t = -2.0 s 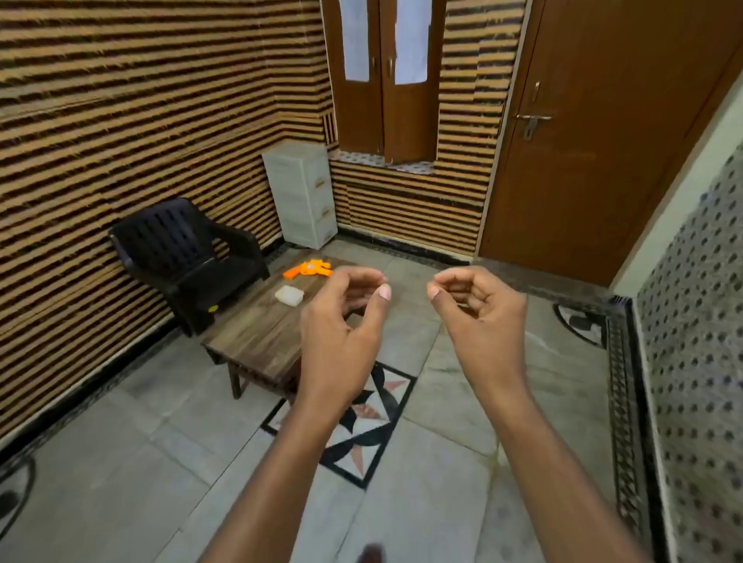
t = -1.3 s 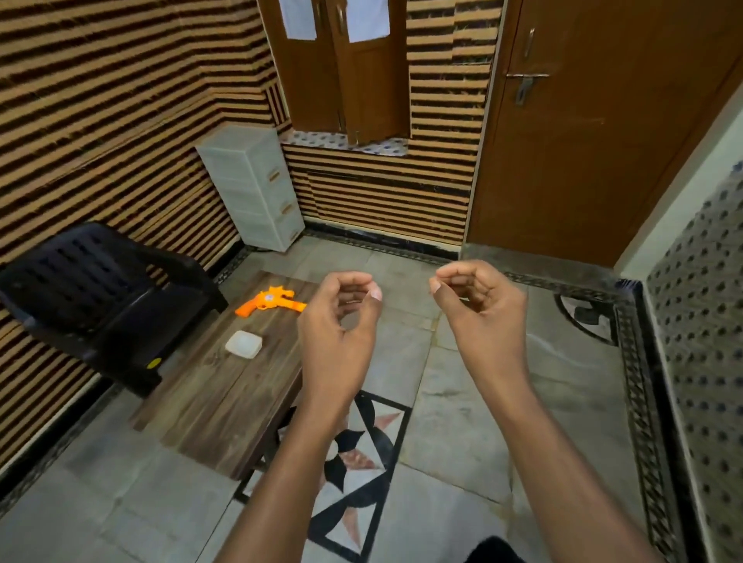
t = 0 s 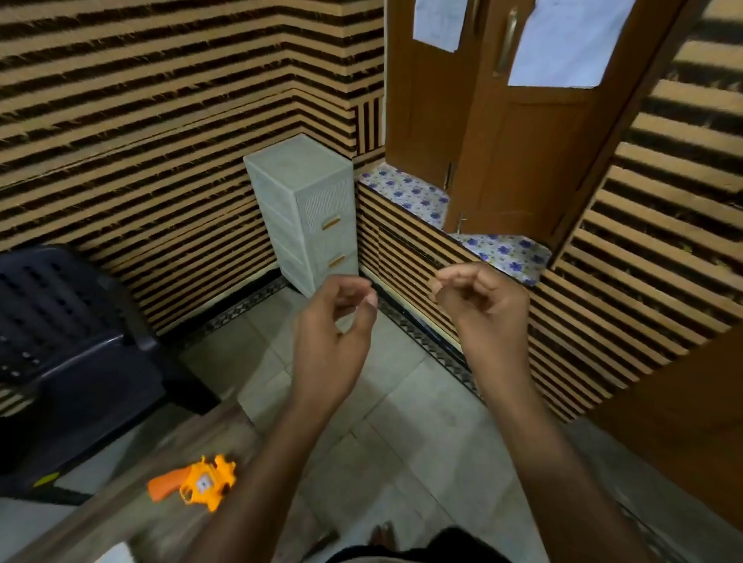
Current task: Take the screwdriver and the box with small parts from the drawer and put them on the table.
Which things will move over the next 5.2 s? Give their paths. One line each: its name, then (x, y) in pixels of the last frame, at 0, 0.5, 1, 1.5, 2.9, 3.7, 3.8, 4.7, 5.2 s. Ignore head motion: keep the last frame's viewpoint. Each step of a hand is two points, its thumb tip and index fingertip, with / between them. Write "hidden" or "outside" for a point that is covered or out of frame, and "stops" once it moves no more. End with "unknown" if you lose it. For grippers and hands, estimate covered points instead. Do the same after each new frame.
small blue box with parts: hidden hidden hidden hidden hidden hidden hidden (347, 213) (358, 190)
ribbed drawer flap with orange handle: (327, 204) (327, 204) (327, 204) (327, 204) (338, 190) (326, 191) stops
left hand: (369, 295)/(371, 290) (354, 166)/(355, 161) (325, 143)/(324, 141) (314, 174)/(305, 164) (309, 183)/(308, 178) (324, 198)/(325, 195) (328, 209)/(327, 206) unknown
right hand: (435, 287)/(435, 278) (386, 159)/(385, 154) (349, 142)/(348, 137) (335, 197)/(333, 194) (352, 196)/(343, 196) (346, 198)/(348, 196) (346, 205)/(349, 205) (348, 218)/(348, 216) (363, 196)/(362, 195)

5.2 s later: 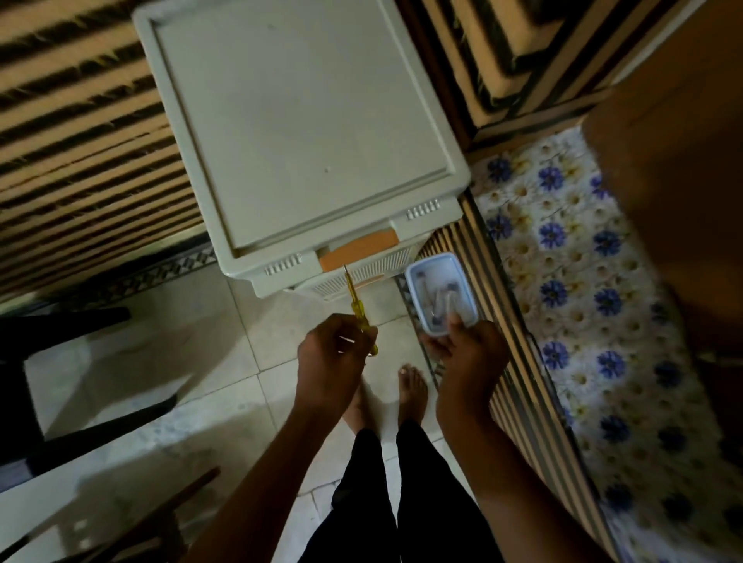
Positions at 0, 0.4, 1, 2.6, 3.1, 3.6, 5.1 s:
yellow screwdriver: (359, 309) (337, 269) (280, 164) (288, 176) (288, 176) (288, 176) (286, 159)
small blue box with parts: (442, 294) (410, 194) (372, 123) (372, 124) (372, 124) (372, 124) (352, 137)
ribbed drawer flap with orange handle: (358, 244) (358, 244) (358, 244) (380, 288) (362, 248) (362, 247) hidden
left hand: (370, 328)/(368, 330) (337, 292)/(344, 294) (284, 173)/(283, 196) (295, 246)/(261, 192) (275, 271)/(255, 201) (271, 258)/(256, 200) (280, 169)/(275, 179)
right hand: (449, 317)/(447, 322) (423, 224)/(419, 241) (379, 140)/(372, 166) (400, 363)/(396, 346) (361, 275)/(372, 265) (359, 224)/(388, 252) (369, 135)/(386, 150)

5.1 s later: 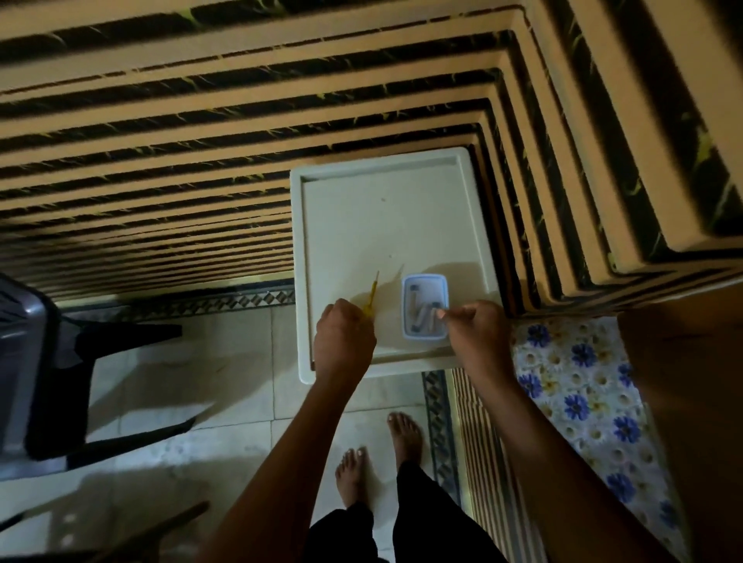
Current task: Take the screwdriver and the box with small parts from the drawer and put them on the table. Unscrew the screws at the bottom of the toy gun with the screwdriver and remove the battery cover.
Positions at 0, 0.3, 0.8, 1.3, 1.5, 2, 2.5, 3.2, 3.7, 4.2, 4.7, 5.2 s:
yellow screwdriver: (370, 305) (356, 312) (175, 487) outside outside outside outside hidden outside outside outside outside
small blue box with parts: (425, 306) (415, 307) (253, 440) outside outside outside outside hidden outside outside outside outside
left hand: (365, 314)/(358, 318) (358, 321)/(353, 327) (183, 502)/(187, 494) outside outside outside outside unknown
right hand: (438, 307)/(448, 319) (421, 310)/(436, 317) (276, 437)/(278, 411) outside outside outside outside unknown

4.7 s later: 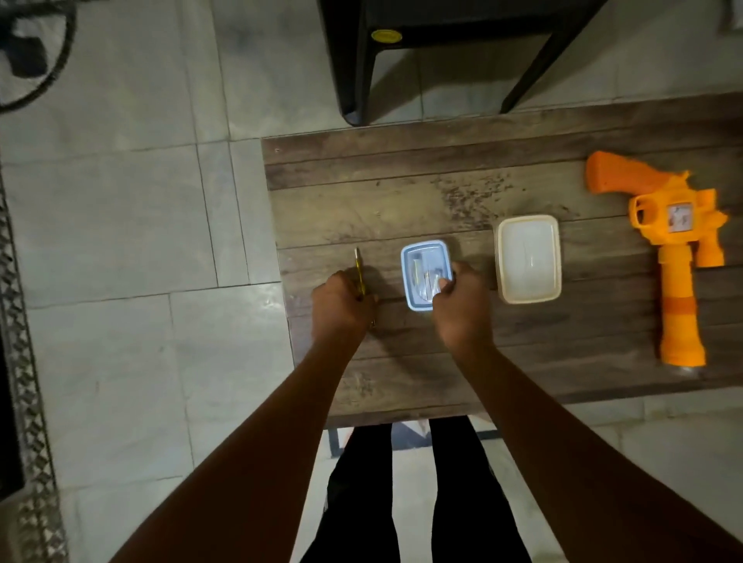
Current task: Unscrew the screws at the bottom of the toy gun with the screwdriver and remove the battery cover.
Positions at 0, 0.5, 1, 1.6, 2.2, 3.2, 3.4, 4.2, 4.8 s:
left hand: (371, 292)/(356, 288) (365, 301)/(358, 302) (560, 481)/(548, 475) unknown
right hand: (446, 286)/(443, 275) (437, 291)/(453, 283) outside unknown

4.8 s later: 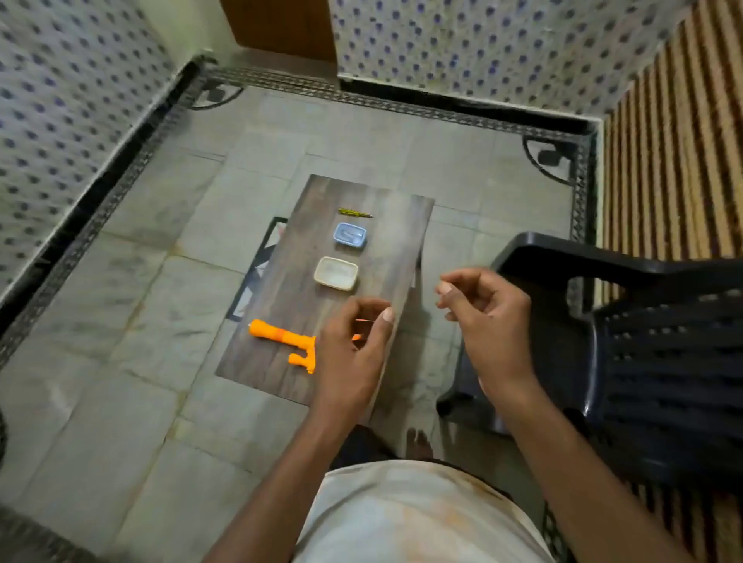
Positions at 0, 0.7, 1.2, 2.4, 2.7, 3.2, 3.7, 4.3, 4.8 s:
yellow screwdriver: (354, 214) (354, 214) (354, 214) (354, 214) (354, 214) (354, 214) (358, 213) (362, 257) (344, 303)
left hand: (387, 309)/(392, 310) (265, 252)/(269, 249) (271, 211)/(271, 204) (325, 263)/(321, 263) (370, 276)/(371, 275) (387, 287)/(369, 289) (386, 288)/(371, 290) (357, 323)/(354, 319) (338, 329)/(329, 362)
right hand: (445, 286)/(442, 282) (315, 238)/(310, 232) (306, 186)/(303, 186) (334, 250)/(333, 249) (382, 243)/(384, 244) (380, 221)/(373, 219) (368, 215)/(370, 214) (370, 266)/(364, 260) (352, 304)/(346, 303)

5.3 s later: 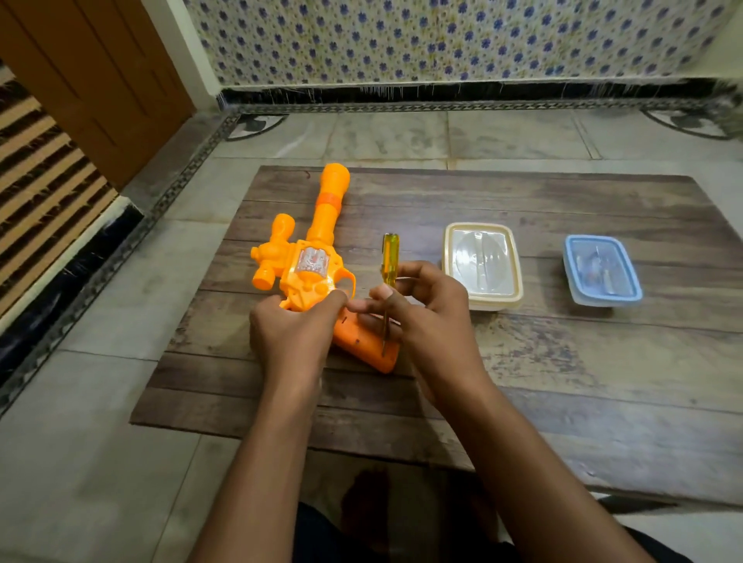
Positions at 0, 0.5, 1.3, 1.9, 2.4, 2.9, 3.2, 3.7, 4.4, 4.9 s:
yellow screwdriver: (389, 281) (411, 247) (389, 266) (372, 278) (367, 287) (364, 291) (361, 291) (363, 290) stops
left hand: (346, 286)/(327, 304) (338, 275)/(323, 266) (348, 290)/(341, 272) (347, 289)/(336, 272) (347, 286)/(338, 275) (354, 289)/(345, 274) (352, 294)/(342, 278) (349, 287)/(334, 276) stops
right hand: (382, 289)/(384, 277) (396, 255)/(431, 196) (392, 283)/(394, 216) (373, 297)/(368, 232) (370, 285)/(360, 254) (363, 286)/(354, 260) (369, 294)/(347, 266) (363, 289)/(350, 269) (368, 282)/(361, 256) (361, 278)/(355, 253)

